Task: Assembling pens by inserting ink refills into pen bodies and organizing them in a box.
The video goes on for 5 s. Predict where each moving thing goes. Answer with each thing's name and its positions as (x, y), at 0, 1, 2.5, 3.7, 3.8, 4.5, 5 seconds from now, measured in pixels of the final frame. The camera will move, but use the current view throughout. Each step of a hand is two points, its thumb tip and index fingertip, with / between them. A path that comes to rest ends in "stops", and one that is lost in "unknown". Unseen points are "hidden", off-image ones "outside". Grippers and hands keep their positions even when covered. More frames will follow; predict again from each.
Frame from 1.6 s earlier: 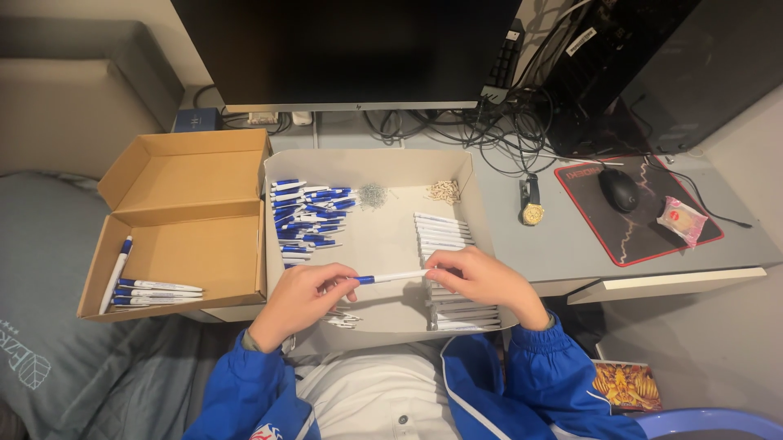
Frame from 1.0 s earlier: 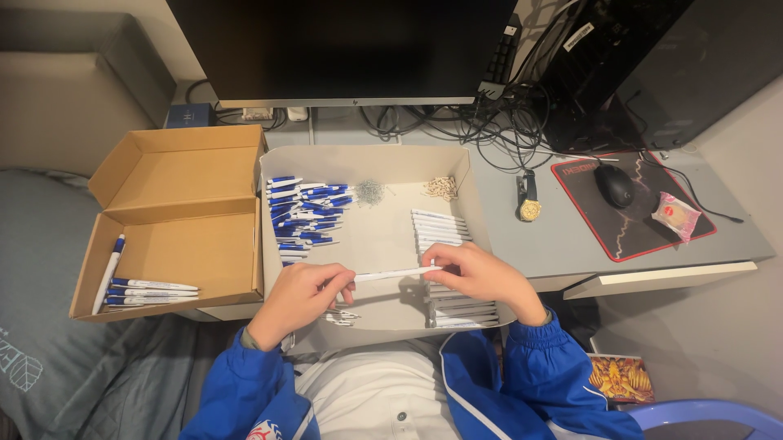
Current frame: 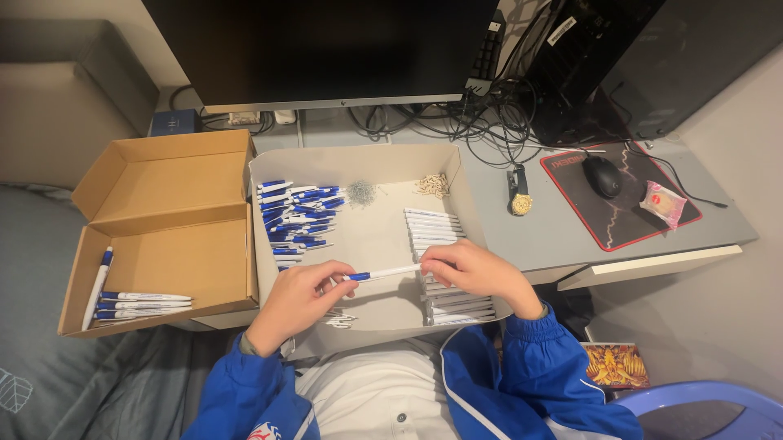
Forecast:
white pen barrel: (399, 270) (400, 273) (401, 269) (401, 266) (401, 267) (405, 251) (413, 239)
blue and white pen top: (356, 277) (357, 282) (356, 276) (355, 270) (358, 271) (338, 252) (317, 206)
left hand: (350, 285)/(355, 276) (349, 273)/(350, 298) (345, 271)/(349, 295) (345, 275)/(352, 276) (344, 274)/(352, 281) (320, 257)/(334, 249) (294, 210)/(316, 202)
right hand: (425, 261)/(424, 275) (423, 272)/(418, 272) (423, 271)/(418, 270) (424, 263)/(417, 270) (425, 264)/(419, 268) (429, 259)/(420, 261) (431, 254)/(423, 257)

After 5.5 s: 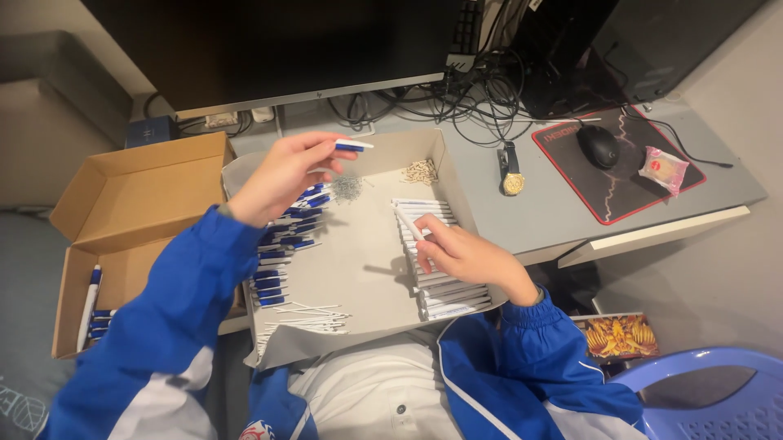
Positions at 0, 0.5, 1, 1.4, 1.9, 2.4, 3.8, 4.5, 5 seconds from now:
white pen barrel: (411, 227) (400, 237) (399, 237) (398, 238) (397, 239) (397, 243) (393, 262) hidden hidden
blue and white pen top: (351, 145) (402, 142) (418, 152) (335, 171) hidden hidden hidden hidden hidden
left hand: (331, 143)/(351, 140) (392, 141)/(400, 136) (412, 149)/(416, 146) (328, 172)/(333, 169) (262, 198)/(269, 199) (247, 224)/(258, 221) (359, 273)/(364, 271) (334, 285)/(337, 278) (304, 289)/(309, 287)
right hand: (421, 242)/(415, 243) (418, 252)/(415, 251) (417, 252)/(412, 252) (417, 253)/(412, 253) (418, 252)/(409, 254) (418, 255)/(410, 257) (393, 268)/(373, 255) (354, 278)/(355, 279) (360, 273)/(364, 277)

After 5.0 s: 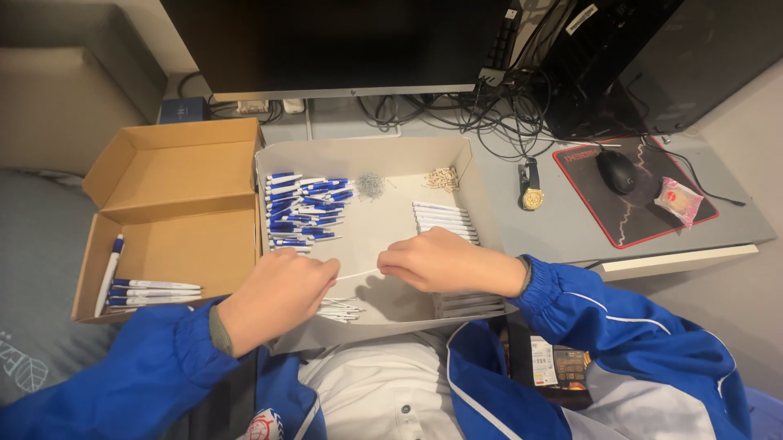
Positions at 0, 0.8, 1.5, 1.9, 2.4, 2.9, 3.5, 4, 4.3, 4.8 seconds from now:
left hand: (327, 277)/(331, 276) (297, 291)/(297, 289) (270, 426)/outside (308, 352)/(315, 338) (335, 410)/(343, 394) (343, 413)/(355, 391) (338, 376)/(357, 363) (300, 373)/(304, 372) (254, 411)/(244, 421) (167, 277)/(166, 272)
right hand: (385, 267)/(387, 271) (390, 202)/(387, 206) (405, 170)/(376, 167) (425, 191)/(414, 196) (448, 256)/(438, 259) (448, 263)/(440, 268) (448, 272)/(440, 275) (449, 274)/(434, 270) (449, 274)/(440, 269) (445, 284)/(440, 281)

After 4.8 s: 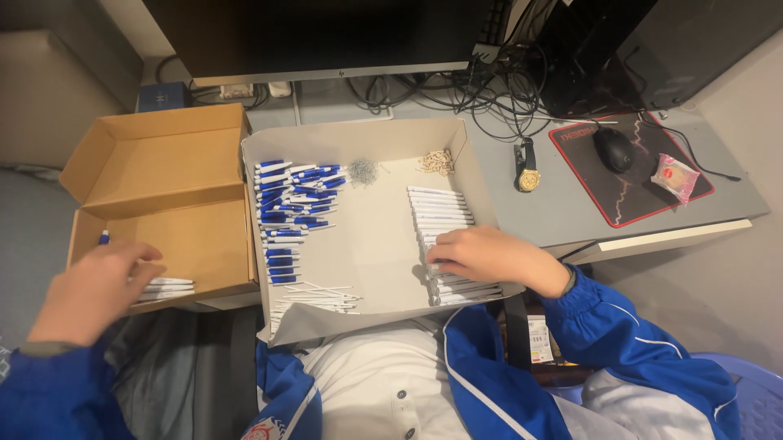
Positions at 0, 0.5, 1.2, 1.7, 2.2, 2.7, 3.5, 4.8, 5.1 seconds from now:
white pen with blue clip: (159, 281) (156, 282) (195, 211) (354, 238) (378, 248) (387, 250) stops
left hand: (155, 270)/(154, 264) (160, 292)/(167, 283) (196, 222)/(203, 204) (334, 243)/(352, 232) (341, 256)/(366, 242) (353, 260)/(367, 246) (356, 260)/(365, 238) stops
right hand: (440, 267)/(435, 265) (445, 275)/(436, 265) (439, 255)/(433, 255) (430, 248)/(418, 244) (431, 249)/(417, 238) (428, 251)/(422, 252) (433, 242)/(434, 256) (429, 234)/(433, 248) (429, 236)/(435, 252)

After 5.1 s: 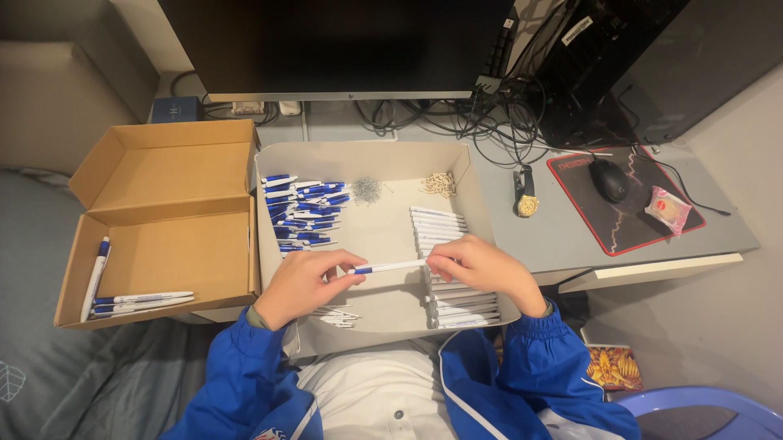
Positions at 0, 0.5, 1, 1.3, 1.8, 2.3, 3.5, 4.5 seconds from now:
left hand: (360, 277)/(365, 264) (361, 276)/(368, 267) (361, 271)/(366, 280) (361, 273)/(369, 275) (364, 284)/(368, 268) (365, 280)/(369, 269) (365, 276)/(371, 277) (366, 282)/(370, 267)

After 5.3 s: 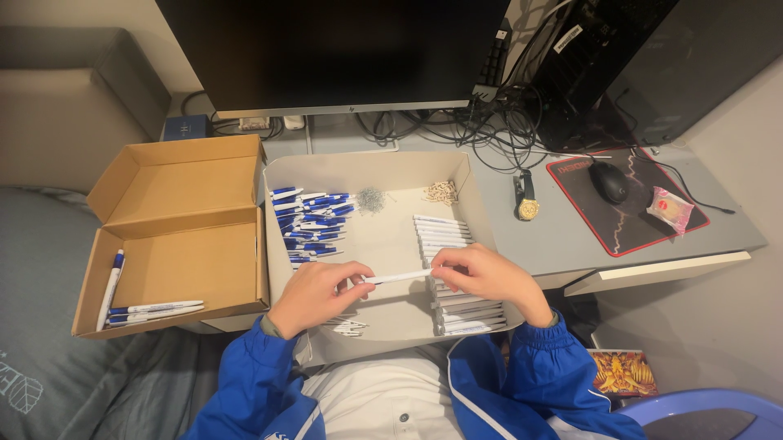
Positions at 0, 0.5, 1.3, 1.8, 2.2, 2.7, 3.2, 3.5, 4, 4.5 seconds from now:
left hand: (366, 284)/(374, 277) (365, 283)/(373, 277) (369, 289)/(375, 269) (369, 285)/(373, 273) (369, 283)/(374, 275) (366, 281)/(374, 275) (366, 279)/(374, 279) (365, 278)/(371, 284) (365, 276)/(365, 292) (369, 281)/(376, 275)

